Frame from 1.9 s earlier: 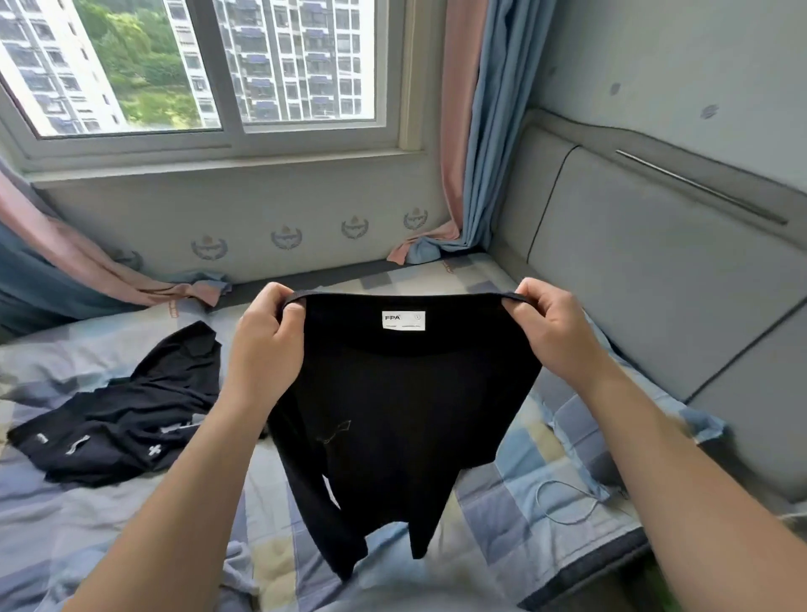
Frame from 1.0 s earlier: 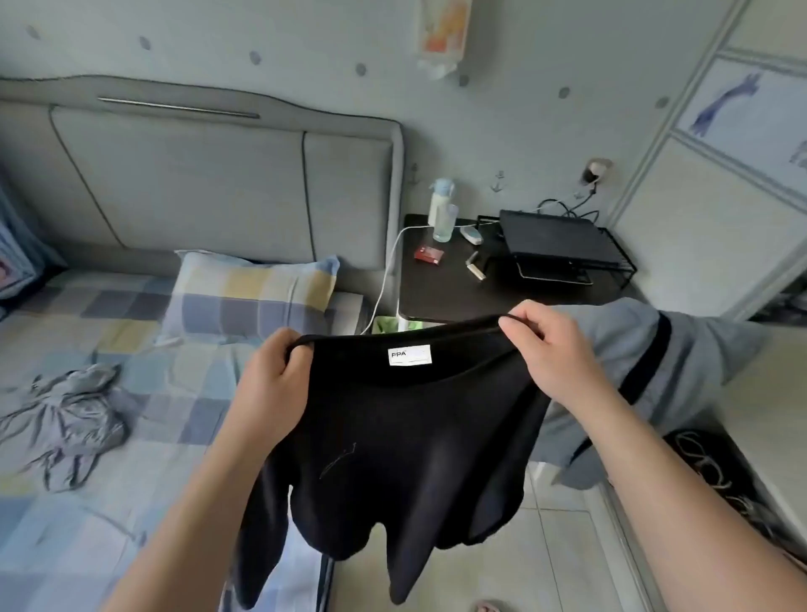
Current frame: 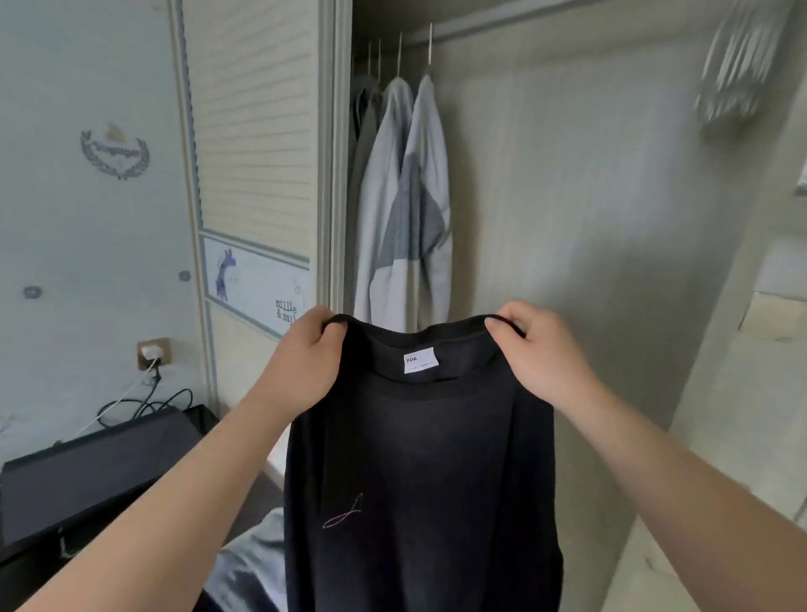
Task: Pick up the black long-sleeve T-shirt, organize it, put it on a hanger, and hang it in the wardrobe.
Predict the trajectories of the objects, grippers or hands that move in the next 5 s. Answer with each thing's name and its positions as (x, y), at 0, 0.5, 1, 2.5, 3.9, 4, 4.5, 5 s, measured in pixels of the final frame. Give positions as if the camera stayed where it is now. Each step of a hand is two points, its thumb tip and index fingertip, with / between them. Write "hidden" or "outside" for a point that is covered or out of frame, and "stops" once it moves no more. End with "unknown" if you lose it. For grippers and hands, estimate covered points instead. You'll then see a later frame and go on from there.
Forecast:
black long-sleeve shirt with white neck label: (422, 480) (469, 251) (508, 172) (428, 184) hidden hidden hidden hidden
left hand: (333, 319)/(342, 337) (427, 100)/(424, 122) outside/(502, 19) outside/(421, 15) unknown
right hand: (490, 321)/(503, 341) (550, 101)/(557, 126) (661, 19)/(666, 10) (609, 15)/(615, 24) unknown

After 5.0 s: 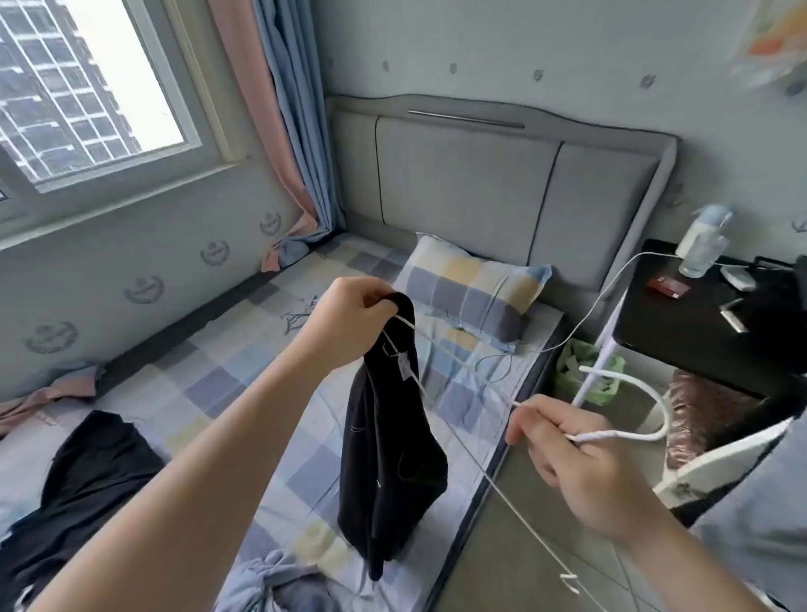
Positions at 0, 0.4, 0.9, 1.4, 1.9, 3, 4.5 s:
black long-sleeve shirt with white neck label: (385, 448) (437, 494) (438, 498) (417, 513) (432, 493) (423, 491) (498, 493)
white wire hanger: (511, 435) (509, 463) (544, 458) (492, 417) (461, 363) (415, 402) (565, 400)
left hand: (387, 302)/(402, 311) (466, 376)/(484, 388) (467, 392)/(466, 392) (473, 404)/(474, 410) (438, 369)/(446, 377) (405, 405)/(416, 412) (410, 412)/(418, 391)
right hand: (521, 411)/(513, 443) (475, 426)/(476, 461) (529, 419)/(523, 448) (521, 437)/(517, 460) (482, 457)/(476, 420) (554, 454)/(552, 457) (562, 388)/(557, 415)

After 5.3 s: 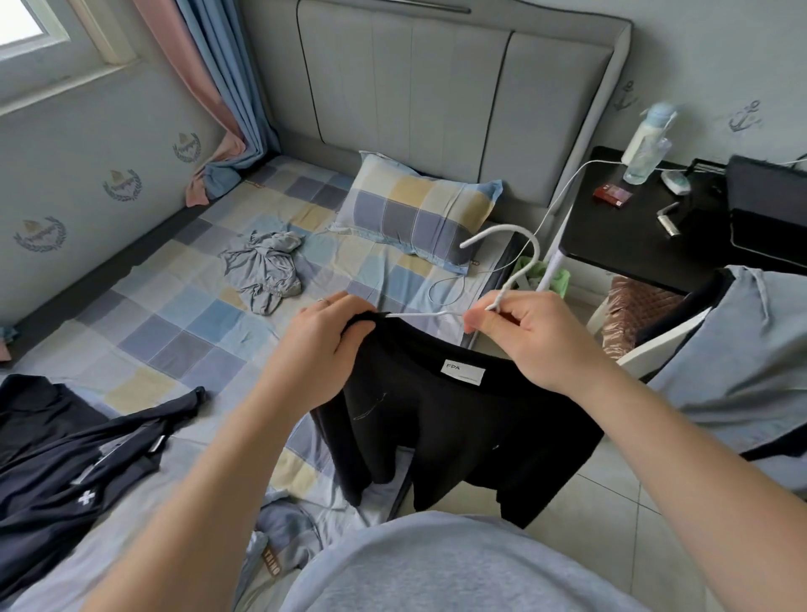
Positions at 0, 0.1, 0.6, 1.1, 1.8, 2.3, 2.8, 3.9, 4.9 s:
black long-sleeve shirt with white neck label: (448, 423) (444, 417) (403, 401) (406, 377) (549, 444) outside outside outside hidden
white wire hanger: (473, 315) (470, 313) (410, 284) (402, 270) (644, 348) outside hidden hidden hidden
left hand: (364, 320)/(374, 315) (358, 316)/(368, 314) (291, 308)/(304, 295) (296, 309)/(308, 295) (507, 323)/(531, 317) outside outside outside unknown
right hand: (464, 313)/(459, 331) (464, 312)/(468, 326) (545, 367)/(545, 369) (548, 330)/(561, 316) (724, 463)/(741, 471) outside unknown

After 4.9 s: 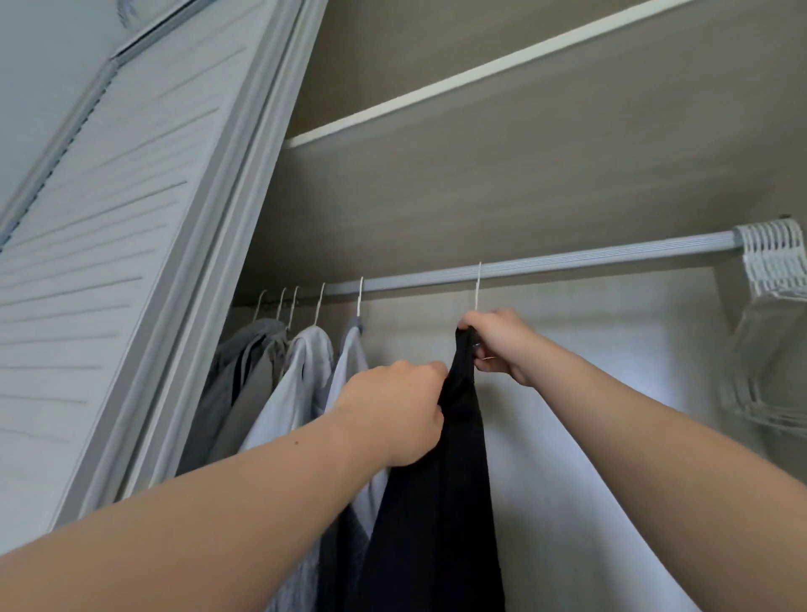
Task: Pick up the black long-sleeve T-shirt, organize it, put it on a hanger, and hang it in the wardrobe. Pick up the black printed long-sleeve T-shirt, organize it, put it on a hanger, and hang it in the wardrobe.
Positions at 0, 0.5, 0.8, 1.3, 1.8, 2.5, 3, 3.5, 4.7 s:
black long-sleeve shirt with white neck label: (441, 505) (442, 496) (391, 505) (326, 512) (338, 574) hidden hidden hidden hidden
white wire hanger: (477, 309) (460, 326) (381, 336) (359, 334) (348, 313) hidden hidden hidden hidden
left hand: (433, 397)/(429, 398) (371, 473)/(373, 455) (327, 461)/(332, 447) (281, 459)/(289, 451) outside unknown
right hand: (460, 327)/(465, 335) (399, 367)/(427, 341) (371, 375)/(367, 365) (334, 371)/(341, 364) (20, 424)/(112, 314) unknown

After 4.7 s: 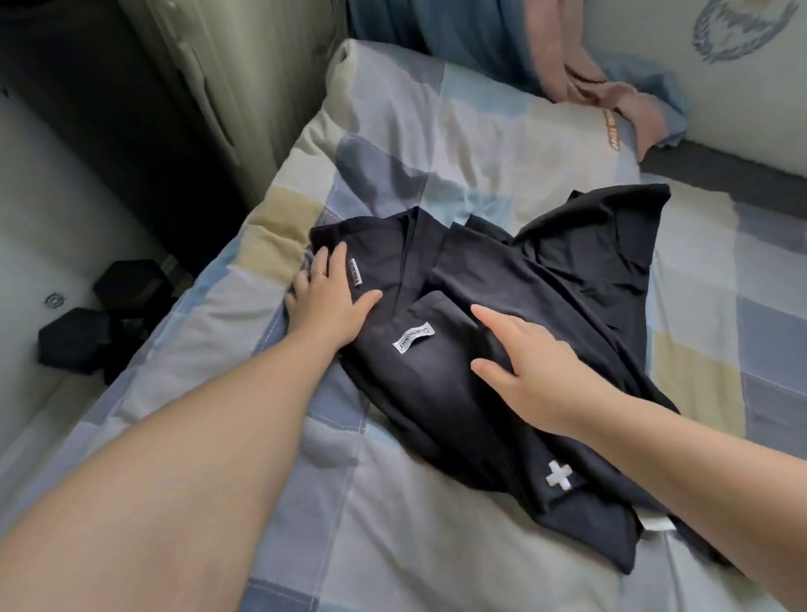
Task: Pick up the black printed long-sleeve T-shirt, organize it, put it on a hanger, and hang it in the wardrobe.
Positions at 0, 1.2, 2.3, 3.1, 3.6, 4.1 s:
left hand: (376, 289)/(337, 244) (357, 312)/(346, 301) unknown
right hand: (472, 358)/(472, 300) (469, 321)/(462, 334) unknown

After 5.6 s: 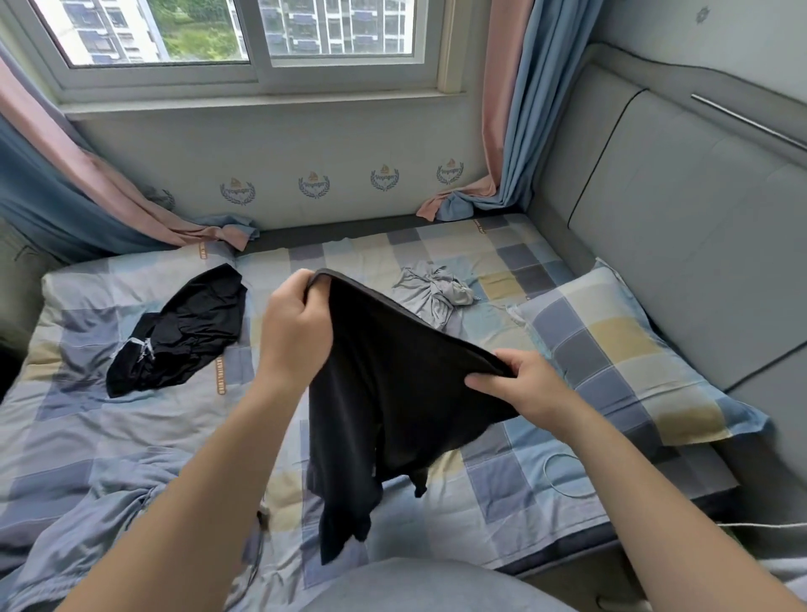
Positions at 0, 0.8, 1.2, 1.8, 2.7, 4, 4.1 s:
black printed shirt with white cross: (385, 391) (444, 403) (422, 399) (326, 440) (366, 429) (391, 494) (389, 494)
left hand: (318, 276)/(322, 306) (462, 407)/(456, 396) (361, 363)/(371, 379) (335, 299)/(359, 316) (305, 304)/(320, 292) (355, 561)/(353, 560) (353, 562)/(355, 560)
right hand: (465, 381)/(469, 382) (462, 280)/(451, 286) (493, 277)/(484, 278) (366, 414)/(369, 396) (426, 365)/(422, 397) (408, 558)/(414, 543) (412, 553)/(414, 542)

